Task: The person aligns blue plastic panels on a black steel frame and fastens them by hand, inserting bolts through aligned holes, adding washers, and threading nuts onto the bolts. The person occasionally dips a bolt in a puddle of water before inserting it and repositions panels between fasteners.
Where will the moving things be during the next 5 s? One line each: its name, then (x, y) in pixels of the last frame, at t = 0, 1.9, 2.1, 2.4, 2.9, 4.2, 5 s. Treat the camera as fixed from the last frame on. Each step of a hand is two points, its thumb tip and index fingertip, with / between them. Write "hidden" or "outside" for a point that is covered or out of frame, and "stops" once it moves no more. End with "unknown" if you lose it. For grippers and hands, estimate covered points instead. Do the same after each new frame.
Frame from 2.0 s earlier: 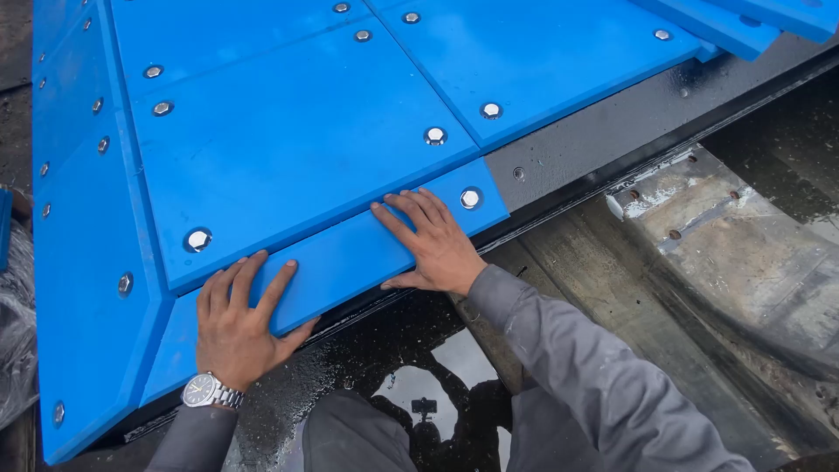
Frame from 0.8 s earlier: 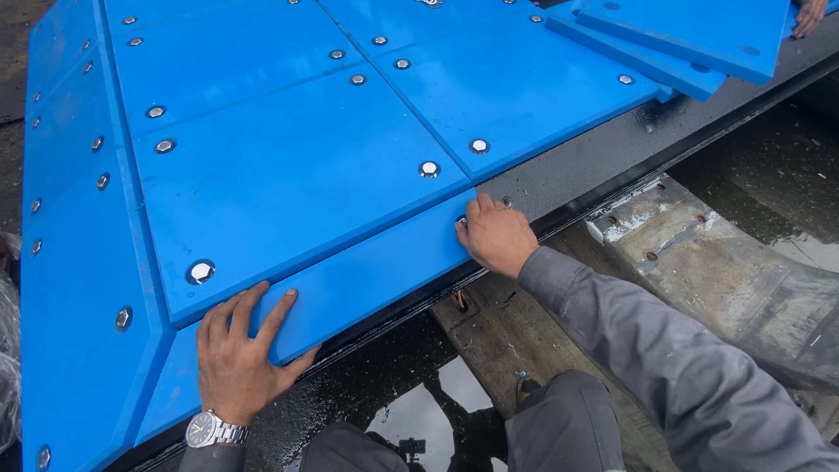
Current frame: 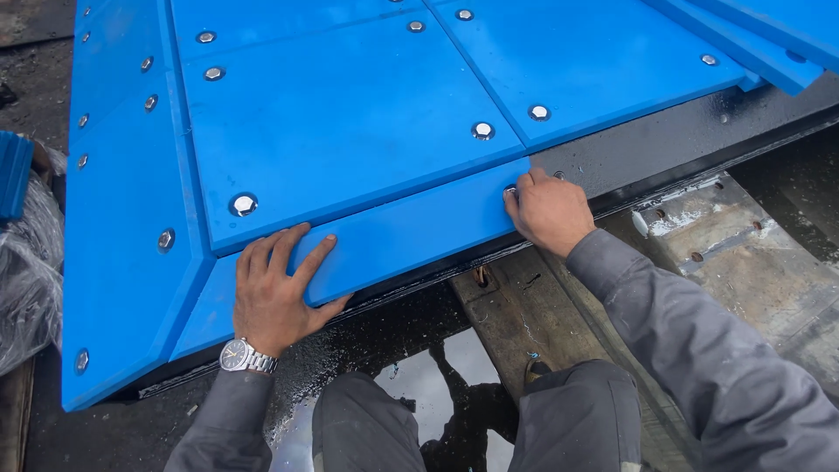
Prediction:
right hand: (506, 197)/(527, 193) (775, 131)/(775, 128) outside outside outside outside outside

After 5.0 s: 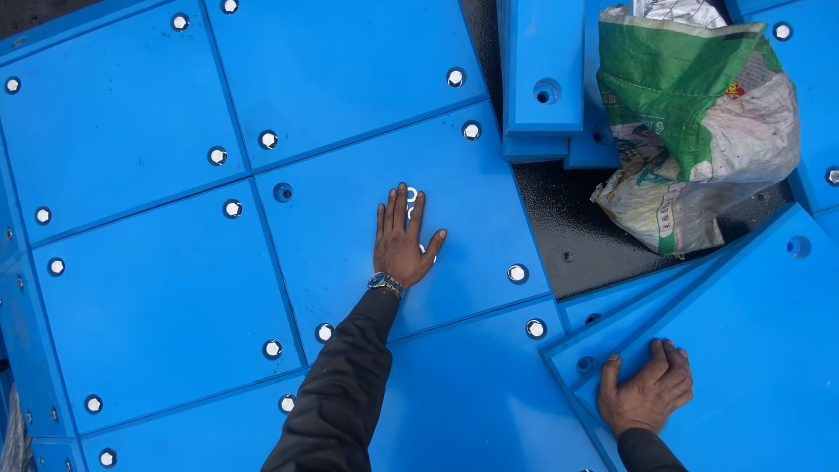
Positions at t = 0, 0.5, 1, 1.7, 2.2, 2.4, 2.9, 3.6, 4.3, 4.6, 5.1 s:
narrow blue plastic strip: (547, 63) (547, 63) (564, 73) (507, 261) outside outside outside hidden hidden hidden hidden
green and white woven sack: (695, 131) (695, 131) (695, 131) (695, 131) (695, 131) (695, 131) (695, 131) (654, 149) (665, 145) stops
crumpled white sack: hidden hidden hidden hidden hidden hidden hidden (756, 14) (659, 46) (644, 52) (697, 46)
pile of steel washers: (414, 220) (440, 244) (426, 241) stops
left hand: (444, 233)/(422, 194) (448, 227)/(443, 221) (559, 148)/(515, 104) (473, 426)/(447, 337) unknown
right hand: (615, 358)/(657, 343) (613, 357)/(657, 343) (614, 359)/(657, 344) (615, 361)/(656, 344) (628, 369)/(649, 359) (588, 449)/(597, 441) (677, 367)/(715, 364) (682, 353)/(728, 348) (682, 349)/(721, 348) (680, 349)/(720, 349) (681, 350)/(729, 344)

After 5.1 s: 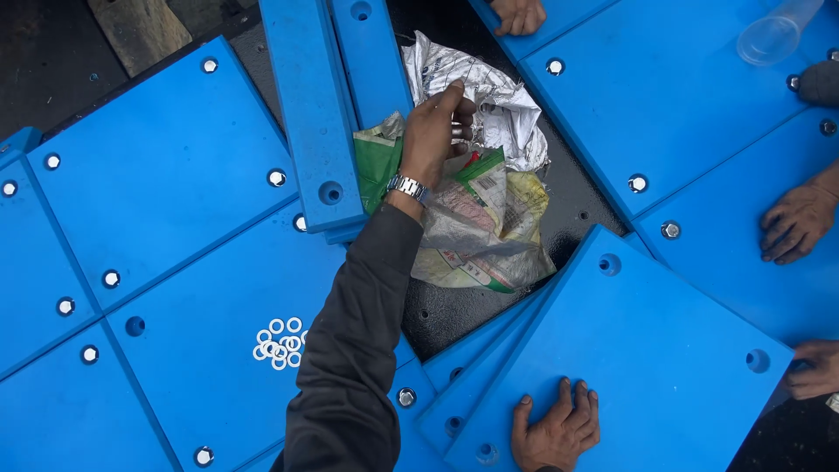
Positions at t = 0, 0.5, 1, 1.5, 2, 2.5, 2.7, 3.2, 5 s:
green and white woven sack: (465, 216) (464, 219) (460, 213) (480, 215) (482, 235) (500, 209) stops
pile of steel washers: (281, 344) (281, 344) (281, 344) (281, 344) (281, 344) (277, 344) (279, 351) (265, 363) hidden
left hand: (469, 97)/(475, 117) (468, 239)/(467, 234) (485, 228)/(480, 227) (501, 239)/(499, 231) (434, 369)/(426, 349) (270, 355)/(251, 348) (270, 355)/(261, 357) (275, 412)/(274, 409) outside
right hand: (528, 395)/(568, 379) (528, 396)/(569, 380) (528, 396)/(568, 380) (526, 394)/(566, 378) (524, 396)/(560, 385) (540, 395)/(566, 384) (531, 399)/(560, 384) (542, 396)/(568, 379) outside

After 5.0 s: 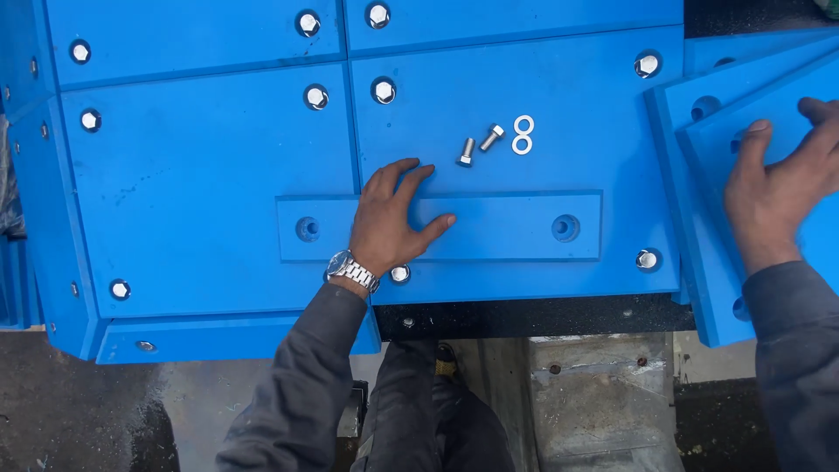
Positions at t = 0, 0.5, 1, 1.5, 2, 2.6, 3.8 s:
narrow blue plastic strip: (439, 228) (428, 224) (484, 335) (532, 338) (550, 346) (536, 338) (530, 311)
steel hex bolt: (492, 136) (496, 127) (689, 326) (667, 351) (673, 349) (669, 344) (668, 338)
left hand: (451, 223)/(430, 167) (434, 270)/(427, 189) (487, 374)/(483, 304) (522, 357)/(528, 320) (522, 361)/(538, 321) (519, 359)/(537, 319) (519, 356)/(526, 321)
right hand: (767, 147)/(800, 119) (497, 139)/(493, 125) (704, 323)/(687, 318) (625, 360)/(662, 337) (631, 344)/(668, 328) (628, 341)/(663, 323) (637, 326)/(666, 317)

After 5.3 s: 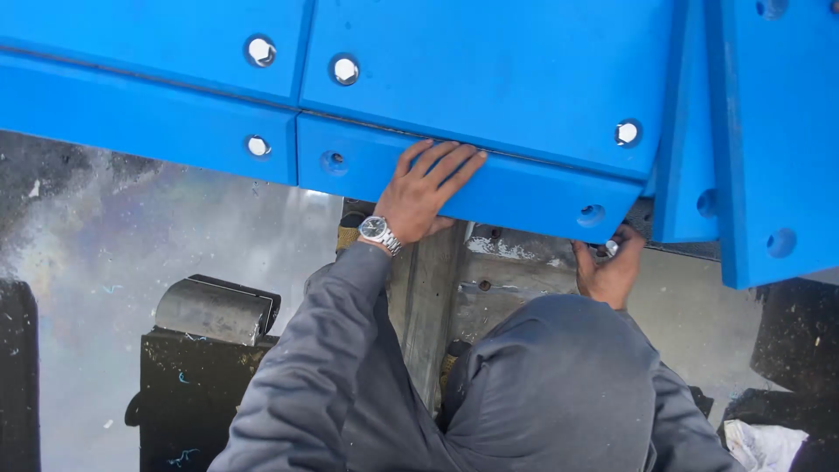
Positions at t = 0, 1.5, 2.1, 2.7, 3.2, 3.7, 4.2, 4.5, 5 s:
narrow blue plastic strip: (465, 184) (459, 193) (466, 189) (461, 190) (456, 196) (443, 202) (448, 192) (452, 199) (458, 196)
steel hex bolt: (611, 246) hidden hidden hidden (472, 186) (424, 164) (305, 183) (316, 179) (321, 173)
flat steel washer: hidden outside (328, 174) (328, 174) (328, 174) (328, 174) hidden hidden hidden
left hand: (449, 224)/(481, 156) (448, 223)/(472, 165) (448, 219)/(464, 186) (472, 201)/(463, 167) (471, 202)/(466, 173) (438, 180)/(418, 154) (320, 189)/(300, 175) (331, 182)/(311, 166) (331, 179)/(315, 175)
right hand: (573, 239)/(614, 229) outside (384, 169)/(393, 157) (483, 191)/(473, 178) (469, 202)/(481, 193) (449, 239)/(464, 166) stops

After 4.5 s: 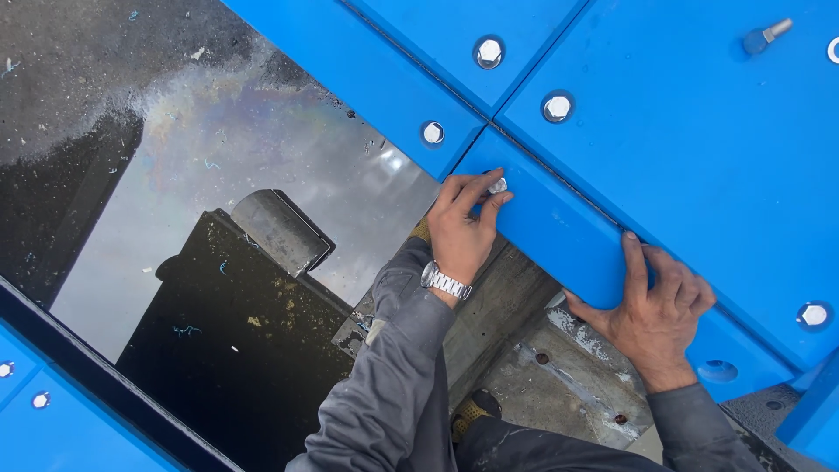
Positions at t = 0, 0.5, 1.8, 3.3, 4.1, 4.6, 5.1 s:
narrow blue plastic strip: (600, 269) (607, 270) (610, 271) (608, 270) (628, 269) (636, 271) (636, 271)
steel hex bolt: (497, 186) (505, 182) (505, 185) hidden hidden hidden (625, 199)
flat steel washer: (834, 50) (834, 50) (834, 50) (834, 50) (834, 50) outside (700, 365)
left hand: (508, 197)/(500, 172) (507, 193)/(494, 180) (500, 197)/(495, 179) (500, 203)/(518, 185) (826, 26)/outside outside (729, 363)/(725, 370)
right hand: (566, 298)/(629, 241) (574, 301)/(632, 245) (570, 298)/(630, 245) (573, 300)/(633, 244) (582, 294)/(639, 246) (640, 375)/(683, 364) (693, 386)/(719, 384)

